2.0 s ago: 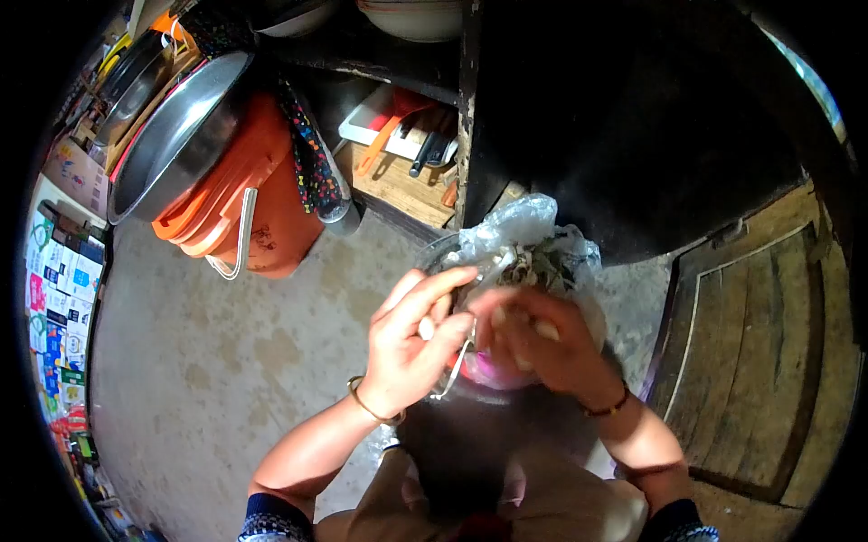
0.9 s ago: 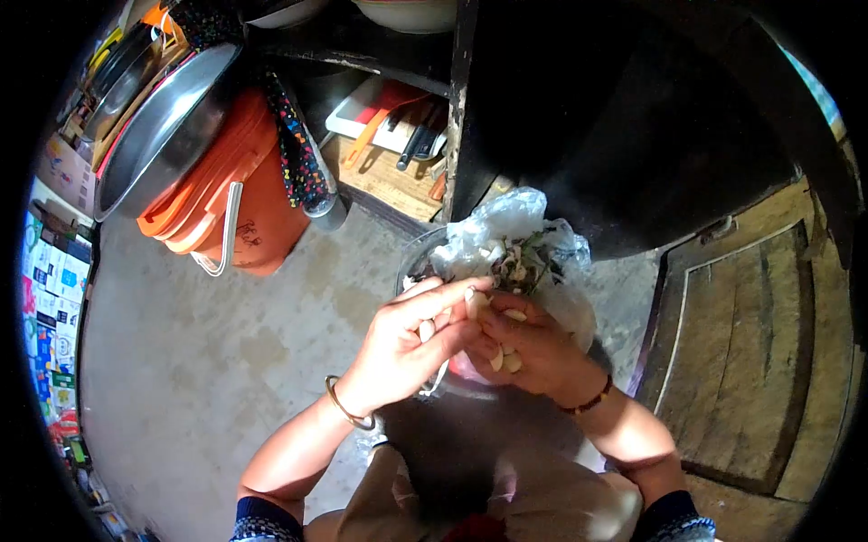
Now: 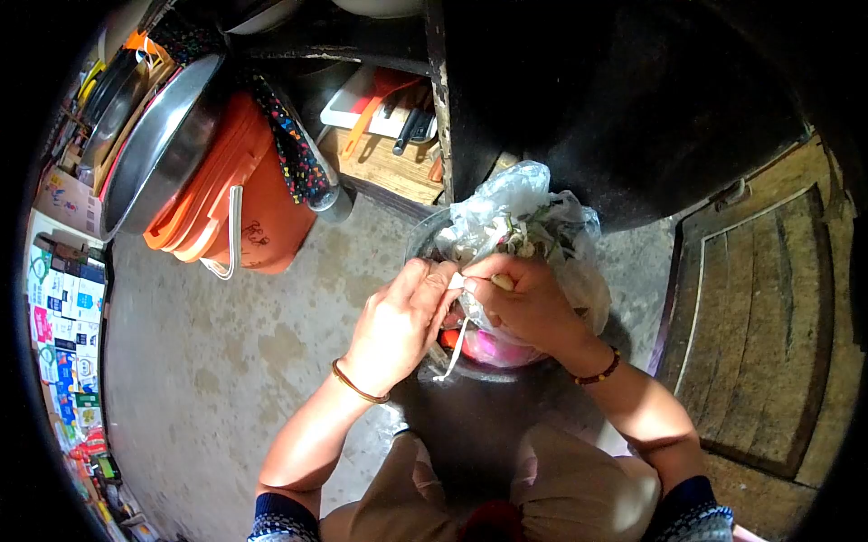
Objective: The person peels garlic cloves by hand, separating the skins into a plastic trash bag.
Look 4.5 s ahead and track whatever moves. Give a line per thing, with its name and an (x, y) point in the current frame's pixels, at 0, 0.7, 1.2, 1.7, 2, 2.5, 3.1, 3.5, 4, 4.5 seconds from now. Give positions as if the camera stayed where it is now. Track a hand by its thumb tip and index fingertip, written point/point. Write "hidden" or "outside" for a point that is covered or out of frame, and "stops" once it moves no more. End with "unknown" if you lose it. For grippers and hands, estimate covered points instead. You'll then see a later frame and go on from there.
handful of peeled garlic cloves: (503, 283) (502, 283) (504, 283) (507, 278) (501, 280) (494, 286) (510, 294) (505, 309) (501, 283) (518, 273)
garlic clove: (456, 282) (451, 282) (459, 285) (436, 268) (455, 284) (461, 287) (439, 268) (451, 280) (454, 288) (431, 269)
left hand: (449, 300)/(452, 271) (455, 293)/(453, 268) (454, 292)/(460, 269) (433, 267)/(443, 254) (457, 289)/(458, 281) (458, 288)/(457, 285) (430, 269)/(441, 261) (451, 283)/(450, 273) (447, 278)/(459, 284) (423, 260)/(449, 262)
right hand: (473, 285)/(466, 286) (471, 287)/(472, 288) (476, 291)/(477, 291) (481, 273)/(477, 274) (472, 282)/(473, 275) (475, 282)/(480, 277) (494, 260)/(481, 269) (472, 282)/(473, 295) (472, 289)/(475, 292) (486, 284)/(485, 275)

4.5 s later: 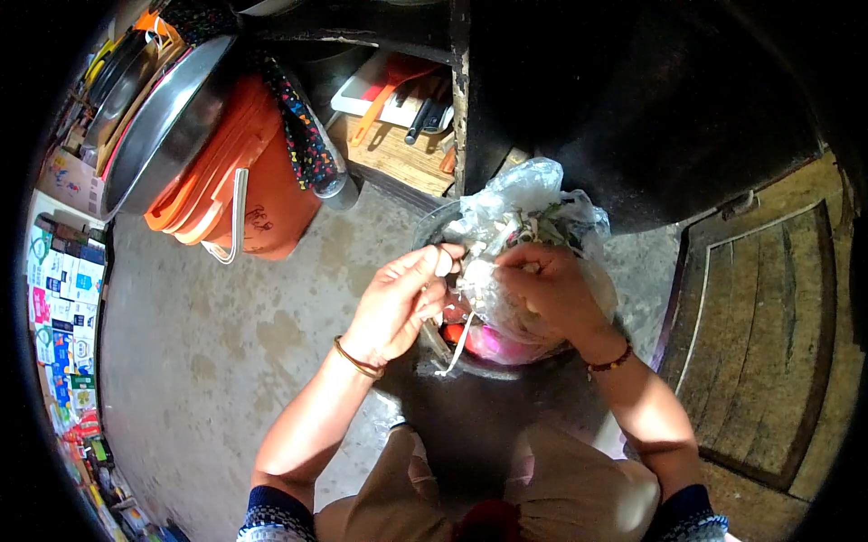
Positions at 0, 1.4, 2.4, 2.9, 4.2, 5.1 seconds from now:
handful of peeled garlic cloves: (529, 270) (520, 295) (528, 306) (523, 305) (519, 275) (515, 278)
garlic clove: hidden (451, 260) hidden hidden (450, 257) (468, 277)
left hand: (435, 252)/(460, 255) (462, 277)/(459, 247) outside outside (440, 259)/(451, 246) (461, 279)/(470, 258)
right hand: (497, 279)/(496, 270) (507, 271)/(496, 267) (500, 331)/(490, 283) (495, 294)/(488, 283) (491, 278)/(487, 278) (491, 280)/(487, 283)

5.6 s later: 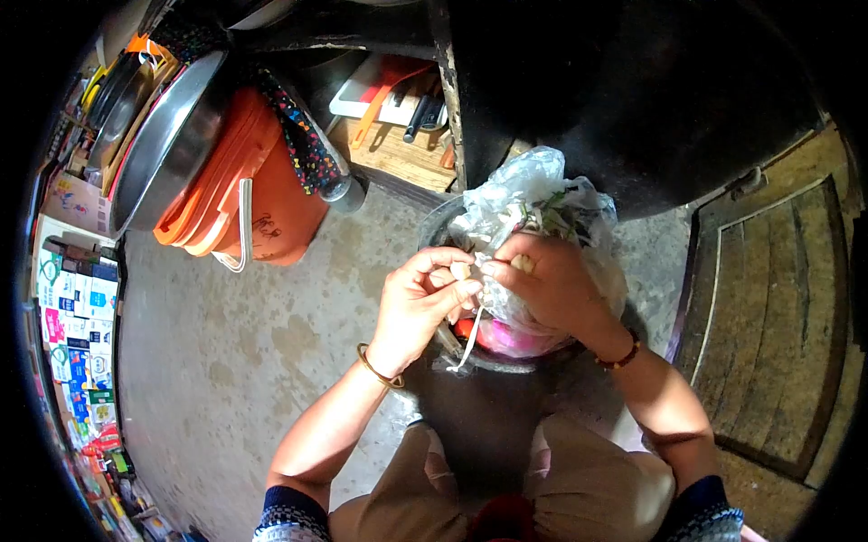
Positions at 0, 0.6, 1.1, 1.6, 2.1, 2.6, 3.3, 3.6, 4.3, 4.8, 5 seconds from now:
handful of peeled garlic cloves: (522, 264) (510, 271) (516, 272) (528, 263) (512, 271) (514, 270) (514, 271) (517, 269) (520, 269) (507, 281) (500, 289)
left hand: (473, 283)/(471, 262) (463, 266)/(471, 261) (471, 280)/(472, 266) (444, 259)/(458, 249) (456, 265)/(467, 248) (471, 277)/(478, 261) (461, 270)/(468, 251) (465, 274)/(468, 253) (466, 278)/(480, 263) (454, 268)/(463, 261) (459, 272)/(465, 265)
right hand: (499, 263)/(503, 260) (483, 278)/(484, 273) (489, 277)/(489, 276) (497, 270)/(493, 276) (486, 273)/(488, 268) (495, 274)/(501, 269) (488, 272)/(488, 272) (488, 274)/(493, 271) (502, 271)/(505, 264) (484, 276)/(492, 272) (487, 283)/(499, 281)

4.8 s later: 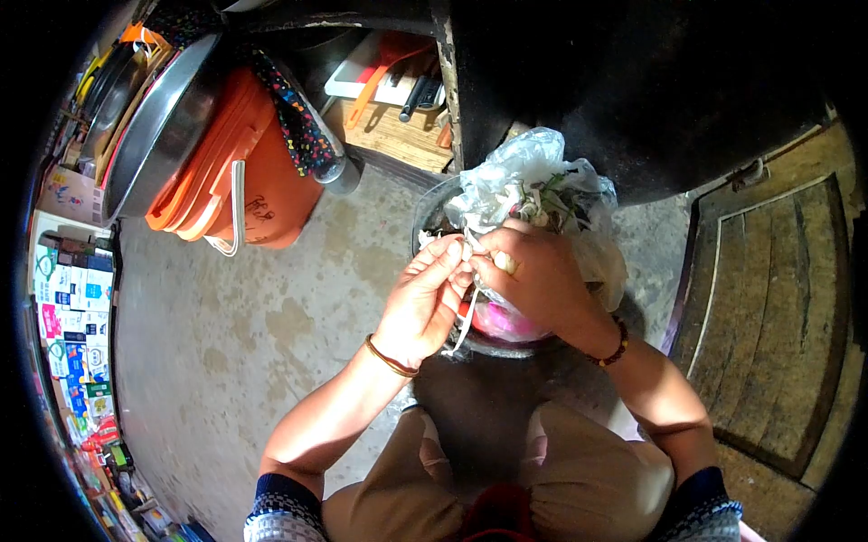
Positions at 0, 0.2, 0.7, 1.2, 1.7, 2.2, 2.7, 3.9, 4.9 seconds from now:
handful of peeled garlic cloves: (505, 262) (497, 270) (530, 241) (507, 263) (530, 237) (508, 264) (515, 255) stops
left hand: (449, 248)/(459, 241) (455, 253)/(461, 245) (459, 254)/(472, 237) (457, 253)/(466, 239) (464, 256)/(477, 237) (461, 257)/(472, 242) (467, 262)/(476, 241) (475, 270)/(471, 230) (472, 275)/(473, 234)
right hand: (481, 256)/(489, 252) (484, 264)/(496, 262) (509, 243)/(510, 239) (485, 257)/(495, 252) (505, 243)/(509, 242) (486, 258)/(495, 256) (495, 255)/(501, 252) (492, 258)/(499, 249) (492, 262)/(493, 257)

